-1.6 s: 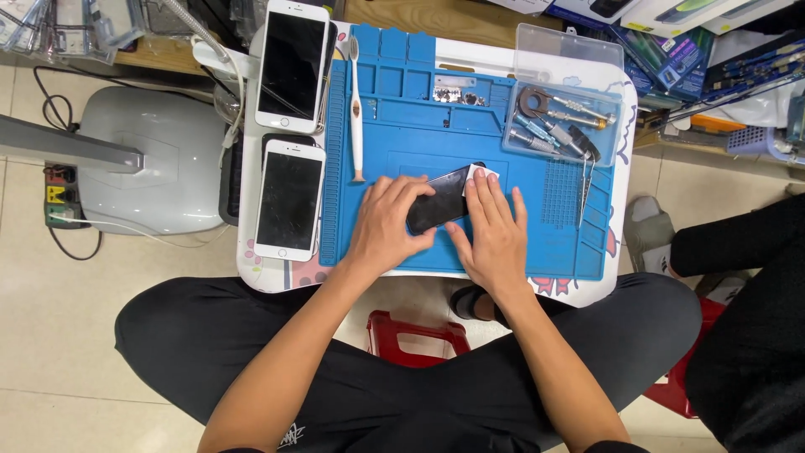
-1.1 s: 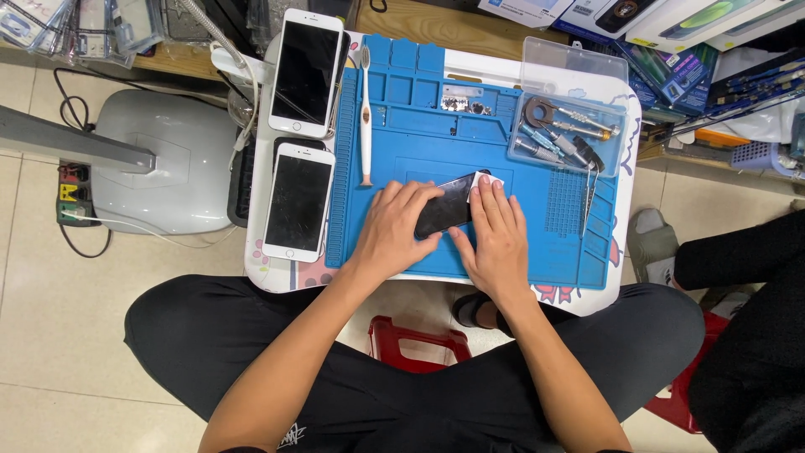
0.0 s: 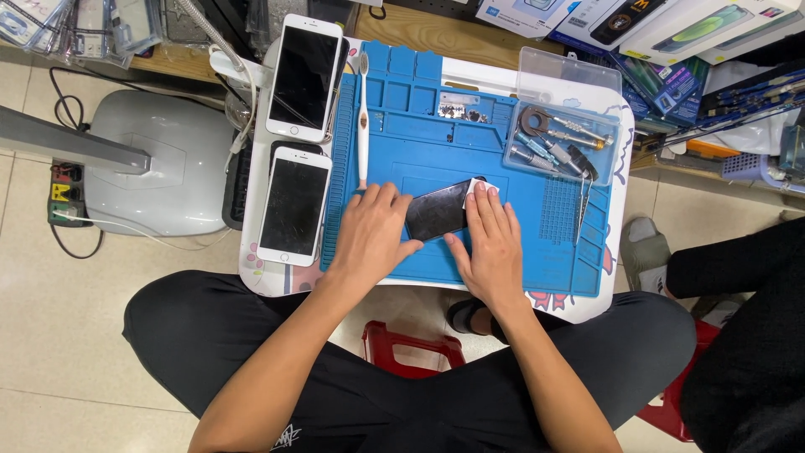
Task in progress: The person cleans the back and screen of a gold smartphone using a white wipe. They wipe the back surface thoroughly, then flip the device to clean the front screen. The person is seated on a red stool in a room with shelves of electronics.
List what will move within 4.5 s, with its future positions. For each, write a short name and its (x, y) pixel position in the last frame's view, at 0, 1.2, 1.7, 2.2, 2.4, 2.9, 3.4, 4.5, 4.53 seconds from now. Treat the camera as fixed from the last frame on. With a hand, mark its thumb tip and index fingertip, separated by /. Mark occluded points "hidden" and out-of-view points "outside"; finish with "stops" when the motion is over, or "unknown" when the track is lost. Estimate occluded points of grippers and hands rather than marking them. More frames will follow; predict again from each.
white wipe: (481, 191) (468, 211) (478, 208) (483, 202) (481, 186) (481, 182) (451, 208) (426, 203) (422, 208)
left hand: (413, 244)/(407, 200) (416, 244)/(412, 199) (415, 246)/(411, 199) (414, 245)/(410, 200) (414, 246)/(409, 200) (414, 249)/(410, 200) (413, 248)/(409, 199) (410, 250)/(408, 170) (410, 250)/(408, 171)
right hand: (445, 234)/(466, 195) (427, 262)/(452, 211) (435, 258)/(461, 207) (444, 246)/(470, 202) (441, 233)/(469, 191) (441, 232)/(466, 189) (413, 260)/(439, 206) (396, 260)/(417, 205) (395, 265)/(412, 210)

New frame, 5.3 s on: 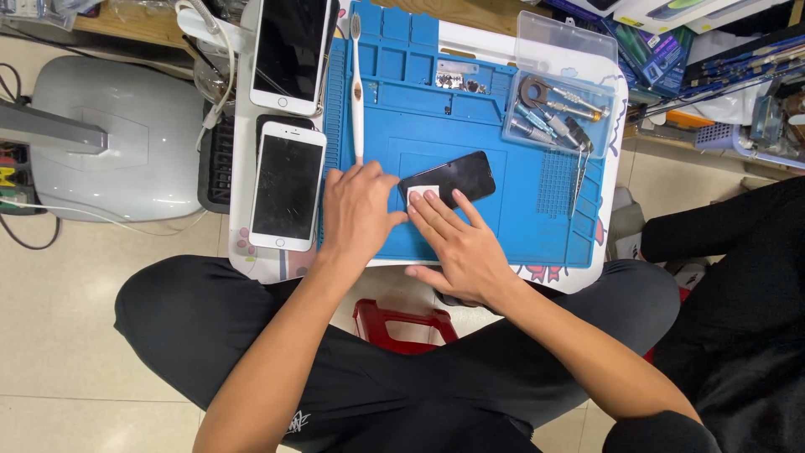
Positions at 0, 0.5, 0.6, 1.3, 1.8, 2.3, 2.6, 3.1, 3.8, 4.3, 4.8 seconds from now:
white wipe: (423, 198) (412, 189) (413, 184) (459, 162) (468, 158) (443, 172) (483, 164) (467, 191) (466, 200) (487, 179) (466, 165)
left hand: (401, 215)/(395, 182) (397, 217)/(396, 167) (397, 218)/(396, 167) (403, 226)/(399, 177) (407, 222)/(401, 173) (407, 225)/(402, 175) (411, 227)/(404, 174) stops
right hand: (400, 264)/(406, 202) (396, 251)/(404, 200) (393, 246)/(402, 196) (431, 208)/(437, 173) (440, 195)/(452, 160) (424, 217)/(427, 177) (479, 193)/(467, 173) (452, 226)/(449, 198) (449, 234)/(453, 199) (452, 222)/(466, 184) (435, 217)/(447, 176)

